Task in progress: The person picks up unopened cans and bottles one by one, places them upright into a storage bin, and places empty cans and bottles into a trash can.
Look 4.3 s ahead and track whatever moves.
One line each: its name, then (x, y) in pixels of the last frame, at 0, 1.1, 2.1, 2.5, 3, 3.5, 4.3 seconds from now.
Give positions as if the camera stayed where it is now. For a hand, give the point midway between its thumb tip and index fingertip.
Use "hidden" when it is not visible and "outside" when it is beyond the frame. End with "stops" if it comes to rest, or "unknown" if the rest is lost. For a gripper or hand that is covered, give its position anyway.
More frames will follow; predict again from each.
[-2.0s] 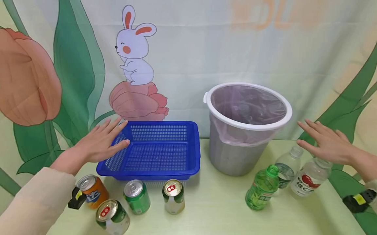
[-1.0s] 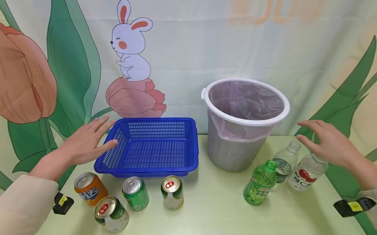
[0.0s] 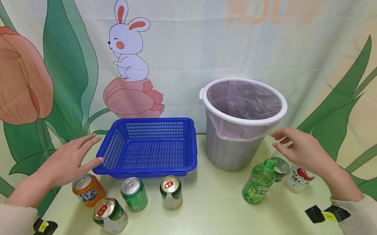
left hand: (107, 145) (93, 162) (97, 172) (99, 174) (101, 176) (101, 177) (101, 180)
right hand: (259, 139) (224, 145) (204, 151) (198, 149) (193, 149) (190, 150) (188, 151)

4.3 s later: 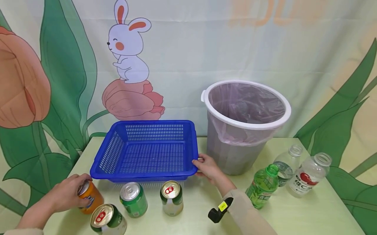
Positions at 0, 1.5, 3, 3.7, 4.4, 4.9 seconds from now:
orange Fanta can: (90, 196) (84, 195) (86, 163) (100, 156) (110, 154) (115, 153)
left hand: (99, 183) (93, 184) (95, 155) (108, 148) (117, 147) (121, 146)

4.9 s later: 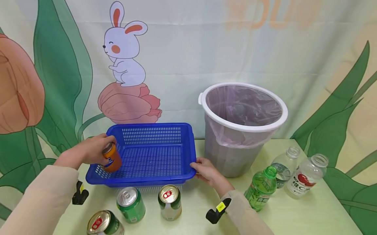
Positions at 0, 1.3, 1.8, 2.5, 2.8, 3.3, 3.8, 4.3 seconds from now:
orange Fanta can: (111, 157) (119, 157) (121, 158) (123, 158) (123, 156) (124, 152) (125, 148) (126, 144)
left hand: (117, 150) (125, 149) (128, 150) (128, 148) (128, 147) (129, 143) (130, 139) (131, 137)

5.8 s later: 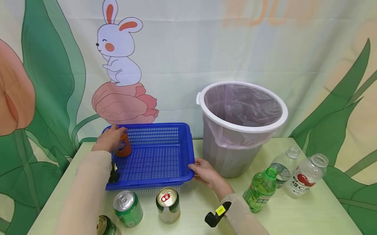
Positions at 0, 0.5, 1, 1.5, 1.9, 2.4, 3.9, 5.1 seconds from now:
left hand: (129, 135) (127, 133) (128, 132) (131, 139) (131, 144) (127, 159) (118, 199) (117, 219)

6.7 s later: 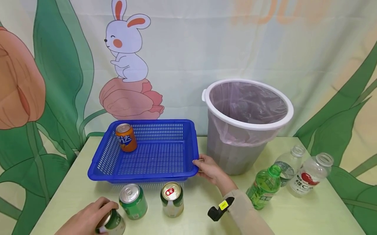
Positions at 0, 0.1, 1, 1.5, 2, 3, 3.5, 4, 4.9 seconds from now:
green and white can with gold top: (111, 223) (111, 222) (106, 217) (100, 207) (94, 198) (95, 178) (102, 170) (107, 162) (115, 153)
left hand: (122, 212) (121, 211) (115, 205) (110, 196) (104, 188) (105, 170) (110, 163) (114, 156) (122, 146)

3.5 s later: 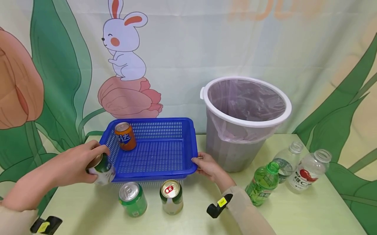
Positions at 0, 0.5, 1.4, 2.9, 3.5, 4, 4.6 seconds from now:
green and white can with gold top: (101, 168) (106, 161) (114, 152) (119, 148) (119, 148) (121, 148) (123, 150)
left hand: (109, 161) (113, 155) (121, 145) (127, 139) (126, 140) (129, 139) (131, 143)

